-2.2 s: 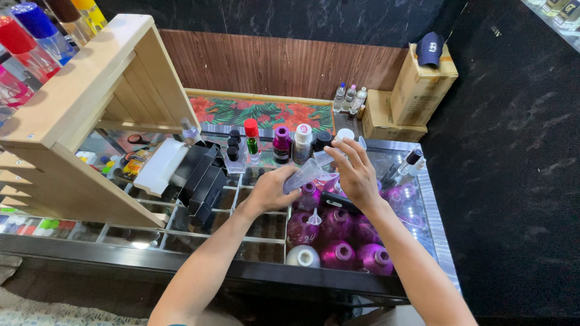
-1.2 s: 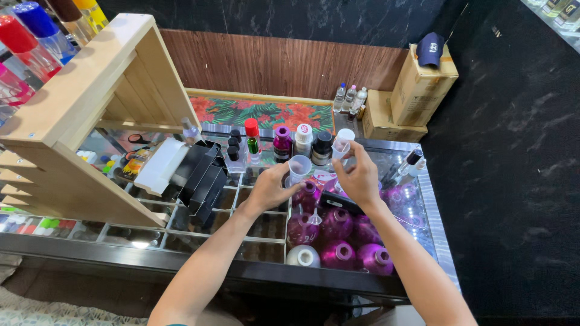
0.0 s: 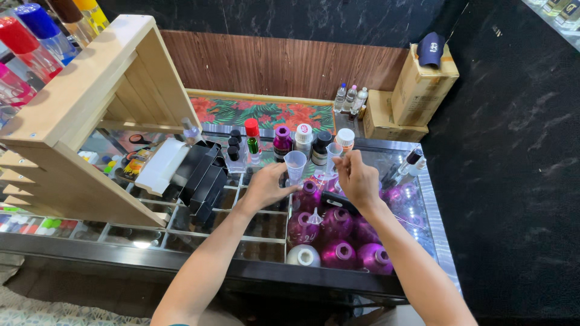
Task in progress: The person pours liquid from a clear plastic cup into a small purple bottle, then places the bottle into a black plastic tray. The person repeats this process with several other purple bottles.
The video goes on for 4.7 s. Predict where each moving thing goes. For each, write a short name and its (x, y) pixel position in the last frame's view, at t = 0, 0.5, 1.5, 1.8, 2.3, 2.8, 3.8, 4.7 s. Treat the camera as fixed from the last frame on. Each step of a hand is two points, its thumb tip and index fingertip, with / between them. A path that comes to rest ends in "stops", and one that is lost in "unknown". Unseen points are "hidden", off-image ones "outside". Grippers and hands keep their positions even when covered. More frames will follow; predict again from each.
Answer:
small clear glass perfume bottle: (404, 168) (404, 168) hidden hidden hidden (339, 179) (306, 184) (308, 186)
black bottle cap: (413, 158) (413, 158) hidden hidden hidden hidden (344, 174) hidden
left hand: (302, 189)/(289, 175) (299, 190)/(286, 183) (297, 182)/(292, 180) (298, 179)/(293, 182) (299, 185)/(293, 185) (302, 190)/(299, 190) (306, 193)/(302, 185) (309, 198)/(304, 190)
right hand: (334, 160)/(346, 166) (321, 172)/(331, 172) (384, 156)/(392, 141) (391, 152)/(390, 154) (344, 168)/(341, 165) (350, 180)/(346, 170) (328, 177)/(335, 176) (316, 173)/(329, 176)

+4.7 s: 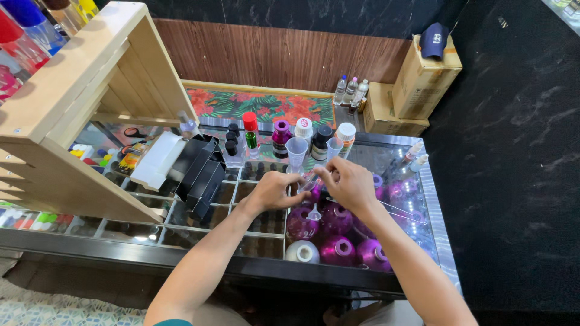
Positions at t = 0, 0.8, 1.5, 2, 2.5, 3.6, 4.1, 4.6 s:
small clear glass perfume bottle: (307, 182) (311, 184) (306, 181) (298, 185) (294, 188) (294, 181) (295, 179) (297, 184)
small clear plastic funnel: (314, 215) (314, 215) (314, 215) (314, 215) (314, 215) (340, 182) stops
silver spray pump with tube: (316, 176) hidden hidden (314, 175) (342, 159) hidden hidden hidden
left hand: (309, 194)/(304, 186) (313, 186)/(306, 197) (311, 176)/(297, 194) (304, 171)/(293, 193) (305, 173)/(299, 193) (312, 191)/(309, 189) (304, 183)/(303, 189) (312, 191)/(303, 187)
right hand: (315, 169)/(329, 172) (317, 168)/(330, 190) (321, 168)/(326, 189) (317, 171)/(321, 177) (342, 158)/(337, 155) (327, 186)/(324, 178) (322, 179)/(326, 175) (321, 177)/(325, 176)

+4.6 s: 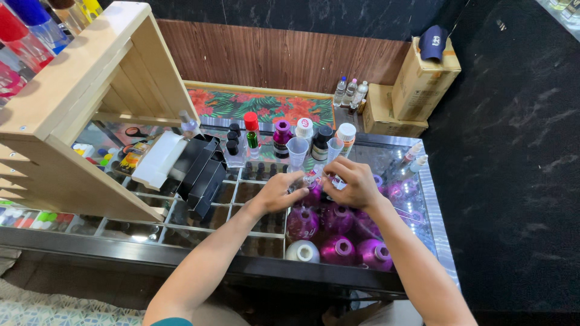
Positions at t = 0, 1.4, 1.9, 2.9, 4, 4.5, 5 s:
large clear plastic measuring cup: (297, 153) (312, 168) (333, 154) (330, 164) (326, 165) stops
small clear plastic funnel: (337, 182) (292, 160) (304, 172) (309, 178) stops
left hand: (312, 191)/(304, 187) (303, 177)/(301, 175) (313, 190)/(307, 182) (305, 183)/(302, 175) (303, 176)/(302, 177) stops
right hand: (322, 177)/(325, 176) (303, 177)/(312, 156) (326, 164)/(336, 143) (331, 175)/(331, 149) (333, 175)/(325, 153) stops

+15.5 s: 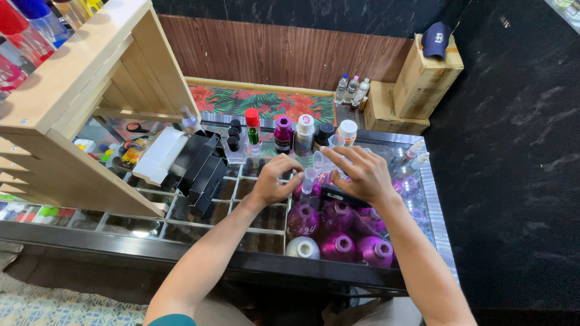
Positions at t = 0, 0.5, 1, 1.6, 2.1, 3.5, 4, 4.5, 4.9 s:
large clear plastic measuring cup: (325, 162) (326, 162) (326, 162) (326, 162) (328, 161) (326, 162) (326, 162) (344, 153) (381, 139)
left hand: (305, 171)/(303, 173) (305, 171)/(303, 173) (305, 171)/(303, 173) (305, 172)/(304, 173) (305, 172)/(304, 173) (305, 171)/(303, 173) (305, 171)/(303, 173) (307, 176)/(303, 171) (313, 193)/(300, 181)
right hand: (336, 170)/(324, 151) (335, 170)/(323, 151) (335, 170)/(323, 151) (336, 171)/(323, 151) (335, 171)/(326, 148) (336, 171)/(323, 150) (335, 171)/(323, 150) (341, 165)/(350, 135) (372, 144)/(395, 118)

